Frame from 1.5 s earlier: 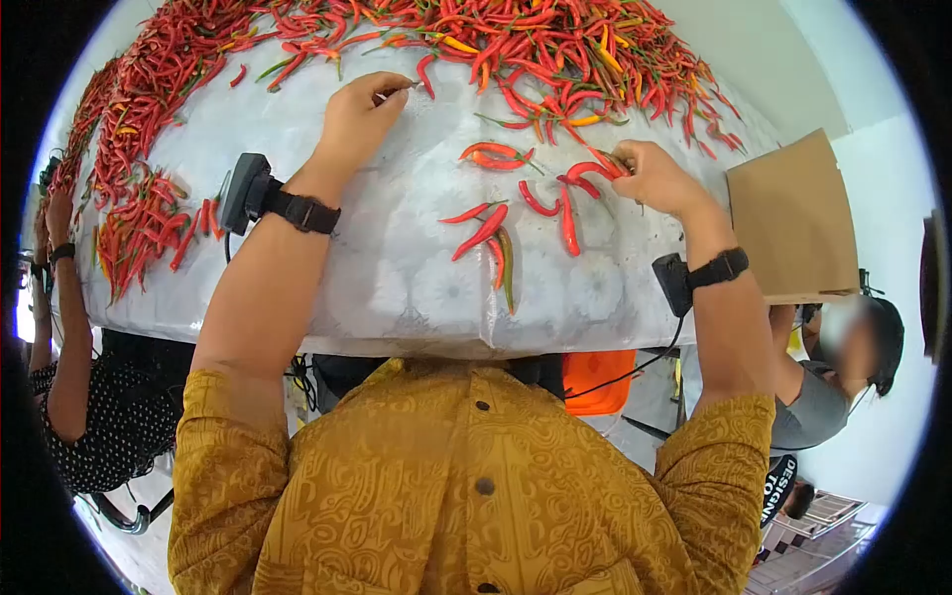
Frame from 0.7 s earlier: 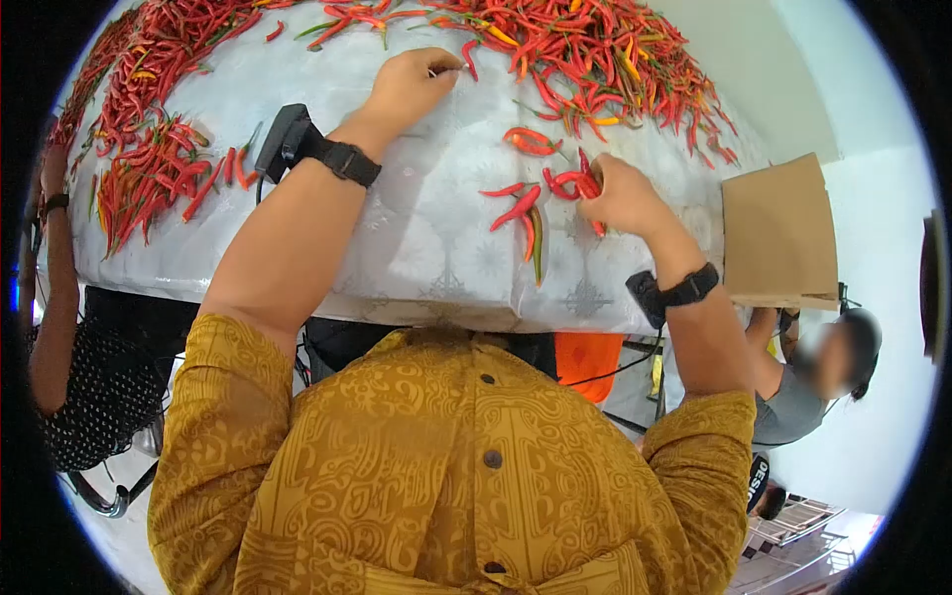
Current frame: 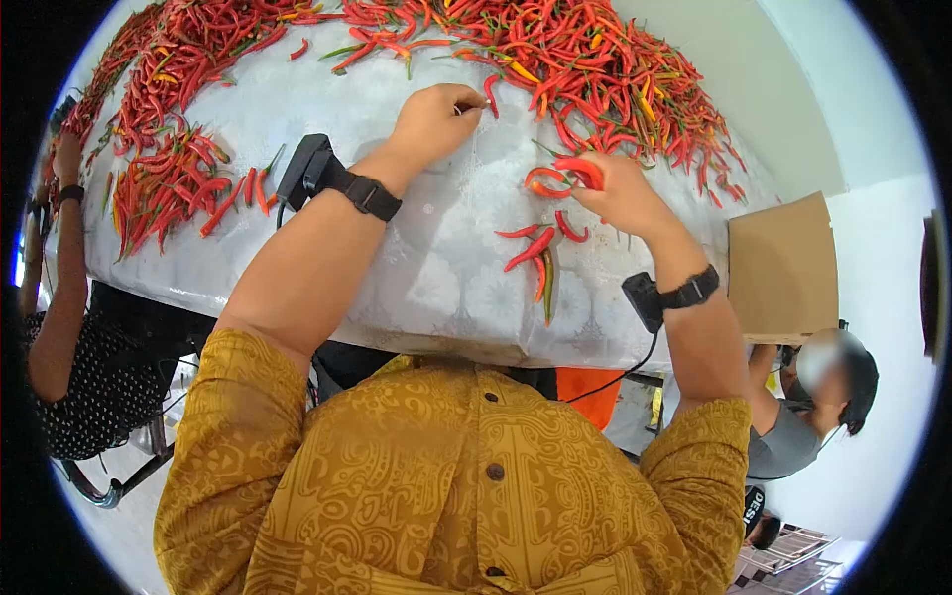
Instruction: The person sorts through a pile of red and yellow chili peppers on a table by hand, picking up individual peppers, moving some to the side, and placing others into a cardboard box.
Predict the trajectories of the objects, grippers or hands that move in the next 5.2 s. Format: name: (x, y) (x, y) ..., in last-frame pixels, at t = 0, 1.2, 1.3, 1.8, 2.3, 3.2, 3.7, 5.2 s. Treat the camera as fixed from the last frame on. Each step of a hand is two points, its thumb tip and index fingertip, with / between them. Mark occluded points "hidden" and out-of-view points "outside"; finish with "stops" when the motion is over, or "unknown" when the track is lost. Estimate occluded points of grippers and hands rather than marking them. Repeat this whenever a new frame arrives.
bunch of red chili peppers: (574, 174) (537, 224) (536, 220) (528, 227) (564, 204) (590, 180) (695, 363) hidden
small red chili pepper: (540, 277) (540, 277) (540, 277) (540, 277) (540, 277) (540, 277) (540, 277) (540, 127)
right hand: (578, 193)/(566, 167) (546, 245)/(544, 229) (546, 245)/(546, 228) (542, 253)/(542, 232) (572, 234)/(567, 216) (578, 204)/(579, 183) (685, 379)/(684, 354) (549, 135)/(544, 122)

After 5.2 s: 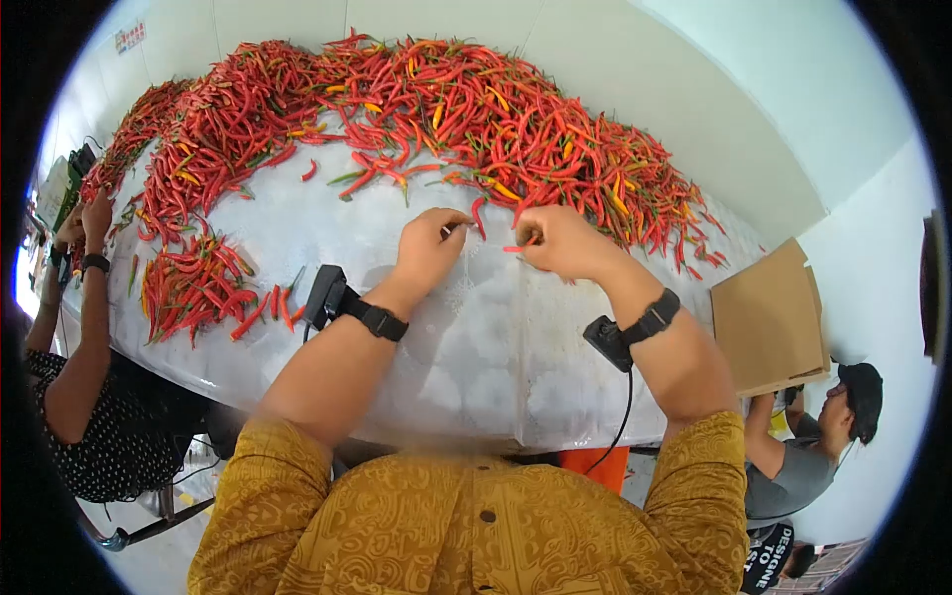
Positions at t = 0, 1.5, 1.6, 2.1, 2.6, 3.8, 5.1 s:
bunch of yellow chili peppers: hidden hidden hidden hidden hidden (607, 244) (579, 254)
right hand: (528, 254)/(523, 243) (516, 314)/(510, 259) (530, 317)/(524, 264) (546, 334)/(544, 279) (587, 343)/(582, 316) (610, 261)/(608, 244) (576, 276)/(575, 259)

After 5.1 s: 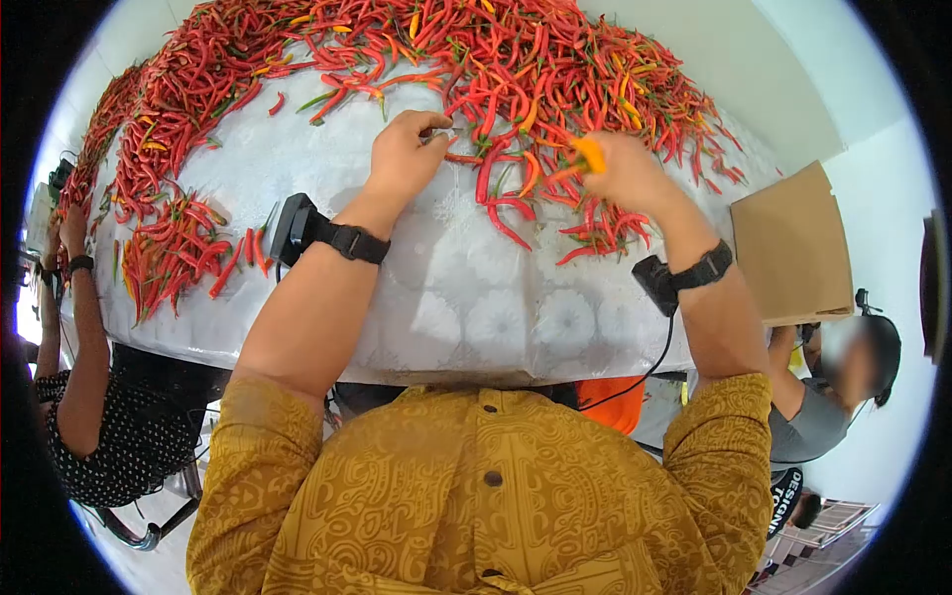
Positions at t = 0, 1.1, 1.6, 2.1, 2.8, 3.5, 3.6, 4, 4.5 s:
bunch of yellow chili peppers: (586, 156) (667, 150) (644, 150) (669, 133) (637, 141) (741, 188) (747, 230) (739, 298) (693, 234)
right hand: (585, 182)/(582, 162) (659, 176)/(660, 159) (643, 174)/(639, 155) (649, 142)/(655, 138) (638, 155)/(638, 142) (728, 187)/(727, 184) (737, 230)/(737, 222) (725, 310)/(730, 298) (686, 249)/(692, 239)

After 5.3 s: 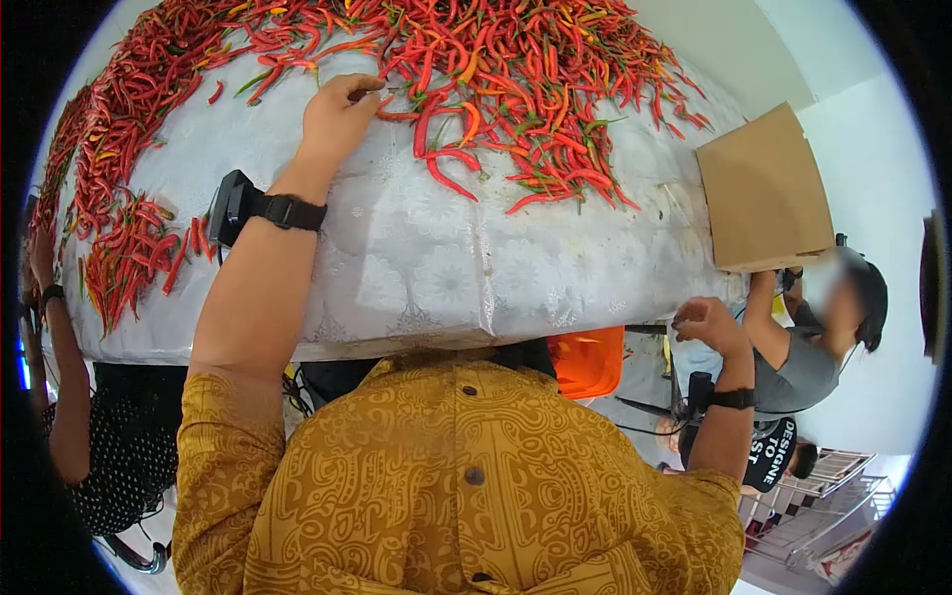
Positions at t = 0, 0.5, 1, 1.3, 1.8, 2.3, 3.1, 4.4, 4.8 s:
bunch of red-orange chili peppers: hidden hidden hidden hidden hidden hidden hidden (473, 56) (490, 115)
tapered red chili pepper: (528, 201) (534, 196) (541, 171) (511, 134) (503, 136) (457, 170) (468, 245) stops
right hand: (679, 333)/(677, 320) (559, 214)/(546, 195) (573, 184)/(565, 165) (515, 145)/(512, 127) (520, 146)/(513, 133) (479, 164)/(472, 153) (482, 73)/(477, 67) (479, 71)/(474, 59) (495, 131)/(481, 103)

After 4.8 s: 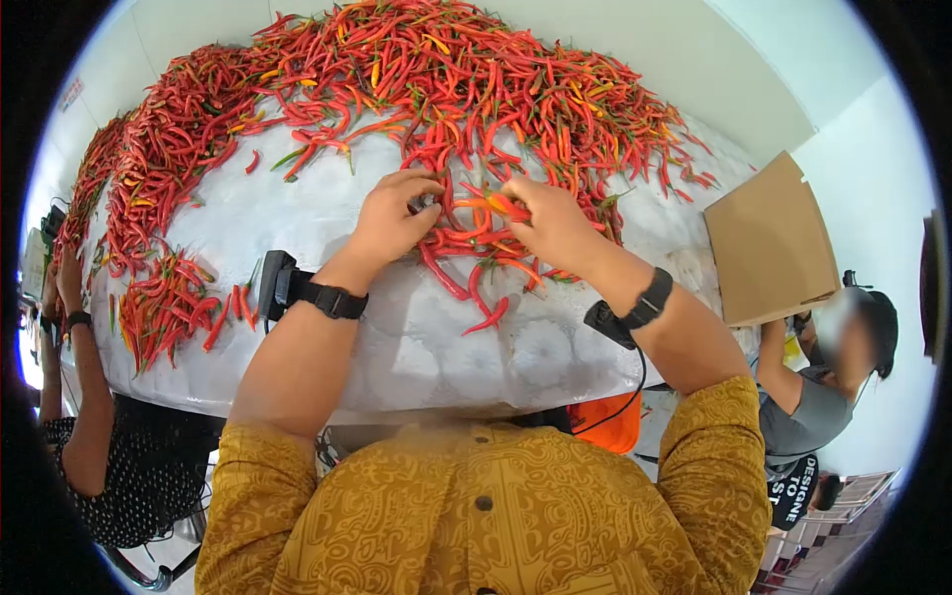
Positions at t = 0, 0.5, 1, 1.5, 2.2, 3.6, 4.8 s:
bunch of red-orange chili peppers: (510, 207) (557, 124) (469, 127) (561, 159) (623, 166) (603, 194) (487, 148)
curved orange chili pepper: (476, 204) (547, 253) stops
right hand: (515, 222)/(502, 196) (538, 142)/(544, 132) (471, 146)/(471, 130) (553, 186)/(542, 170) (604, 177)/(600, 175) (603, 215)/(593, 192) (515, 160)/(509, 156)

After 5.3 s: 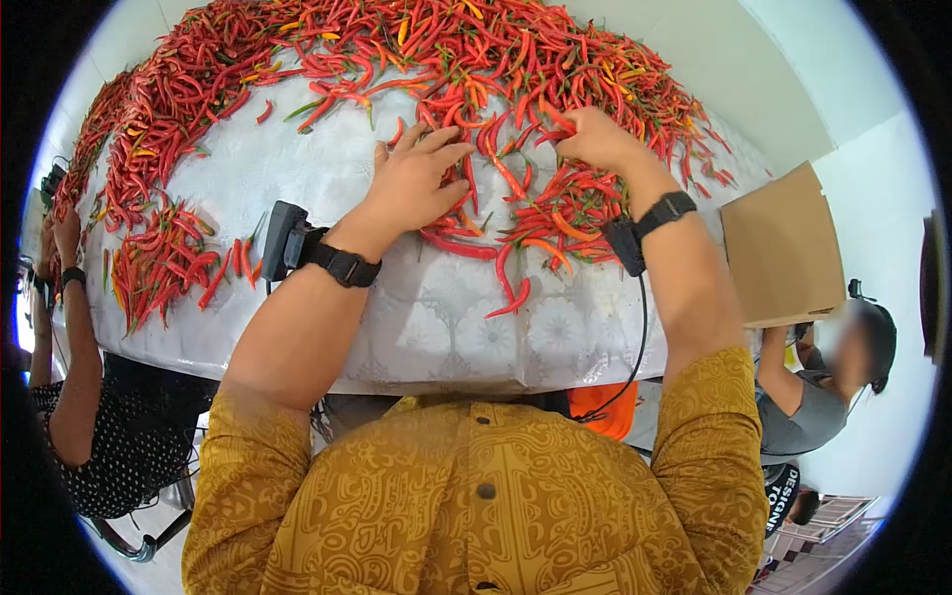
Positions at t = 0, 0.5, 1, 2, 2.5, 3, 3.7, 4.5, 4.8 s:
bunch of red-orange chili peppers: (558, 119) (555, 93) (536, 104) (740, 319) hidden hidden hidden hidden hidden
right hand: (567, 154)/(564, 146) (545, 115)/(551, 109) (537, 129)/(552, 119) (718, 334)/(721, 320) (665, 402)/(665, 389) (726, 284)/(724, 278) (632, 222)/(638, 224) (611, 183)/(602, 168) (588, 182)/(587, 176)

